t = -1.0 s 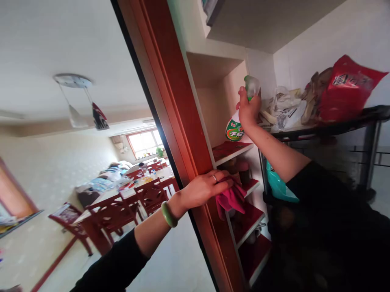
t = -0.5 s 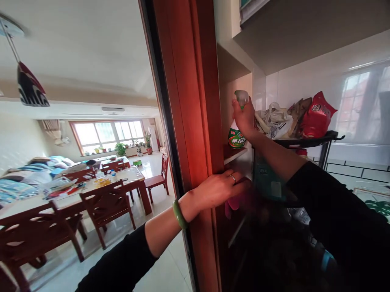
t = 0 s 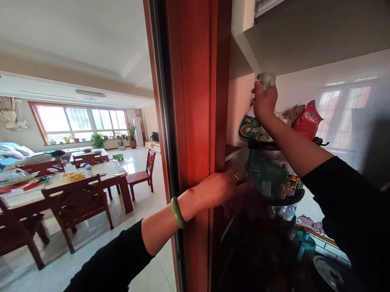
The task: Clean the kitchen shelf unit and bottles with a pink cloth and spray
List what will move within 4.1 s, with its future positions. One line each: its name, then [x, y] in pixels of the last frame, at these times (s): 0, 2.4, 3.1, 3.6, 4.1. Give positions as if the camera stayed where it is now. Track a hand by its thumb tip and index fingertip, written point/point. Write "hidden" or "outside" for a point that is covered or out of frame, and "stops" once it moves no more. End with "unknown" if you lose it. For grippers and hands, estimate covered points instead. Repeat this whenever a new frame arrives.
white spray bottle with green label: [254, 114] [339, 281] [337, 289] [336, 270] [336, 270]
pink cloth: [235, 204] [255, 189] [264, 189] [279, 193] [275, 189]
left hand: [240, 189]/[247, 183] [239, 184]/[258, 175] [260, 171]/[252, 174] [288, 179]/[273, 174] [270, 181]/[260, 176]
right hand: [256, 76]/[256, 84] [328, 251]/[331, 254] [335, 281]/[338, 287] [297, 216]/[278, 198] [287, 174]/[270, 179]

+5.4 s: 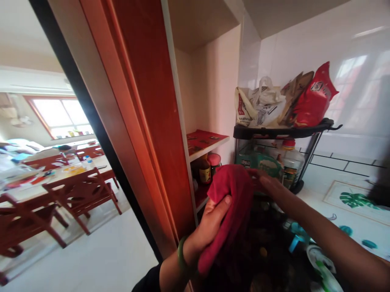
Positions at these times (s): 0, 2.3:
pink cloth: [232, 208] [208, 60]
left hand: [232, 194]/[236, 189] [226, 54]/[219, 44]
right hand: [251, 176]/[238, 175] [227, 62]/[222, 53]

